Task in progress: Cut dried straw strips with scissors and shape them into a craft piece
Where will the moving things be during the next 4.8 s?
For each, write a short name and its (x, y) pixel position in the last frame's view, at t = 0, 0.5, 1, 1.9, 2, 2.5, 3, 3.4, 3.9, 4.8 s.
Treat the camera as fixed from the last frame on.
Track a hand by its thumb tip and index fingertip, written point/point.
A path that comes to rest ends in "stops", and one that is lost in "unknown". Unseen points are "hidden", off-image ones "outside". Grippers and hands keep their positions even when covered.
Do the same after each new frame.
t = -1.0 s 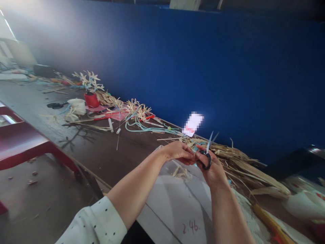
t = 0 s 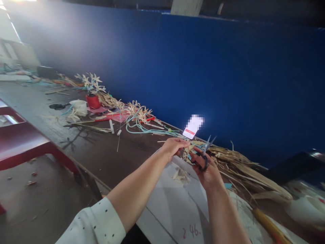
black-handled scissors: (205, 152) (202, 154) (203, 153) (187, 154) (187, 154) (187, 155) (187, 154) (202, 153) (205, 152) (217, 162)
small dried straw piece: (189, 147) (190, 146) (191, 147) (183, 136) (183, 136) (184, 136) (183, 136) (189, 142) (192, 149) (196, 166)
left hand: (192, 143)/(188, 144) (191, 142)/(187, 145) (192, 143)/(189, 146) (183, 133)/(182, 135) (183, 133)/(182, 135) (183, 133)/(182, 136) (183, 133)/(182, 136) (189, 140)/(187, 143) (194, 147)/(192, 149) (197, 167)/(196, 170)
right hand: (194, 155)/(195, 147) (191, 154)/(193, 146) (193, 154)/(195, 146) (180, 155)/(179, 153) (179, 156)/(179, 153) (179, 157)/(179, 154) (180, 157)/(179, 153) (191, 152)/(193, 145) (194, 152)/(196, 146) (209, 153)/(212, 151)

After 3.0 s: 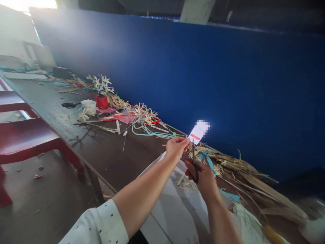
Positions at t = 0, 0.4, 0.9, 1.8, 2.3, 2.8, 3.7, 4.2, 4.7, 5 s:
black-handled scissors: (193, 160) (210, 160) (212, 159) (225, 171) (226, 170) (225, 168) (215, 161) (214, 160) (212, 161) (217, 160)
small dried straw piece: (190, 142) (196, 148) (199, 155) (202, 174) hidden hidden hidden hidden hidden hidden
small dried straw piece: hidden hidden hidden hidden hidden (194, 187) (200, 157) (199, 155) (196, 155) (200, 162)
left hand: (190, 139)/(189, 141) (196, 146)/(194, 149) (201, 153)/(198, 156) (203, 175)/(202, 178) (195, 185)/(196, 185) (191, 192)/(190, 188) (200, 159)/(198, 155) (200, 162)/(199, 150) (200, 165)/(201, 153) (200, 167)/(200, 160)
right hand: (187, 162)/(185, 159) (198, 159)/(200, 152) (201, 159)/(203, 153) (216, 160)/(219, 159) (218, 160)/(221, 160) (218, 160)/(218, 158) (204, 160)/(205, 155) (203, 161)/(205, 154) (201, 162)/(203, 153) (205, 161)/(209, 154)

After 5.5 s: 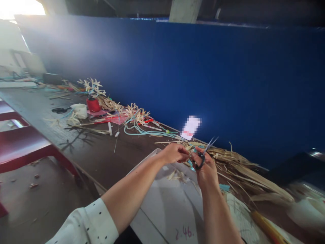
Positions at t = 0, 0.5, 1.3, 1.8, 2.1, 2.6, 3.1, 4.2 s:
black-handled scissors: (204, 153) (205, 153) (194, 151) (186, 155) (187, 154) (187, 153) (209, 152) (212, 154)
small dried straw piece: (190, 154) (190, 155) (186, 145) (183, 141) (184, 141) (185, 140) (190, 147) (193, 152)
left hand: (191, 157)/(189, 157) (192, 158)/(190, 158) (187, 144)/(186, 145) (183, 141)/(183, 142) (183, 141)/(183, 142) (184, 141)/(183, 143) (189, 147)/(188, 148) (192, 153)/(189, 152)
right hand: (193, 154)/(197, 147) (194, 154)/(198, 146) (186, 154)/(185, 151) (180, 158)/(179, 154) (180, 157)/(179, 154) (180, 157)/(179, 154) (197, 152)/(200, 146) (201, 152)/(203, 148)

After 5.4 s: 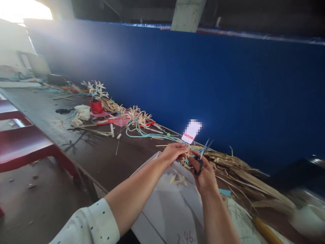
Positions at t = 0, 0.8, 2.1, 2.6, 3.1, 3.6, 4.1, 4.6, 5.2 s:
black-handled scissors: (201, 157) (192, 157) (190, 160) (194, 158) (197, 158) (184, 161) stops
small dried straw piece: (189, 151) (188, 148) (186, 145) (188, 146) (186, 145) (180, 139) stops
left hand: (191, 148)/(190, 151) (190, 145)/(187, 149) (187, 145)/(185, 148) (188, 144)/(186, 148) (188, 144)/(186, 147) (180, 136)/(179, 139) stops
right hand: (191, 158)/(192, 151) (186, 160)/(184, 156) (183, 161)/(180, 160) (187, 160)/(185, 158) (189, 158)/(187, 158) (178, 162)/(176, 160) (177, 162)/(175, 159) stops

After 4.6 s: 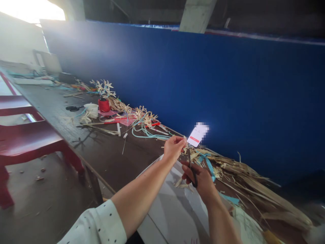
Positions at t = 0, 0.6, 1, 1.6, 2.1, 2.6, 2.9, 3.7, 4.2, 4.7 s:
black-handled scissors: (190, 165) (190, 165) (189, 164) (189, 164) (191, 162) (191, 163) (191, 163) (212, 160) (208, 163) (222, 170)
small dried straw piece: (187, 141) (186, 141) (185, 141) (186, 140) (186, 142) (186, 142) (186, 142) (197, 152) (195, 155) (198, 167)
left hand: (187, 138)/(186, 141) (187, 138)/(185, 141) (186, 138)/(185, 141) (186, 138)/(185, 141) (186, 139)/(184, 140) (186, 139)/(184, 140) (185, 139)/(184, 140) (197, 149)/(195, 151) (196, 152)/(194, 154) (199, 167)/(195, 170)
right hand: (183, 166)/(181, 163) (183, 166)/(181, 163) (182, 166)/(180, 163) (183, 166)/(181, 163) (184, 164)/(182, 162) (184, 165)/(182, 162) (184, 165)/(182, 162) (200, 159)/(203, 153) (198, 161)/(200, 154) (212, 159)/(215, 157)

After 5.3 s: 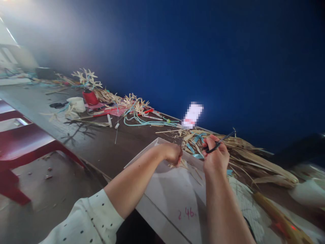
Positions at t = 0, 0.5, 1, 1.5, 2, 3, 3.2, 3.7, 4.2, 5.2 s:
black-handled scissors: (217, 144) (215, 145) (206, 139) (200, 138) (201, 139) (206, 138) stops
small dried straw piece: hidden (181, 160) (188, 139) (188, 135) (189, 135) (192, 140) (191, 140) (194, 141) stops
left hand: (175, 165)/(178, 164) (181, 159)/(182, 160) (188, 140)/(186, 139) (188, 135)/(187, 133) (190, 135)/(188, 136) (191, 140)/(190, 141) (192, 140)/(190, 141) (196, 146)/(194, 141) (192, 139)/(190, 141) (195, 138)/(192, 143)
right hand: (207, 137)/(210, 136) (205, 137)/(209, 136) (195, 140)/(197, 135) (189, 141)/(191, 135) (190, 140)/(193, 134) (194, 140)/(199, 133) (194, 140)/(200, 132) stops

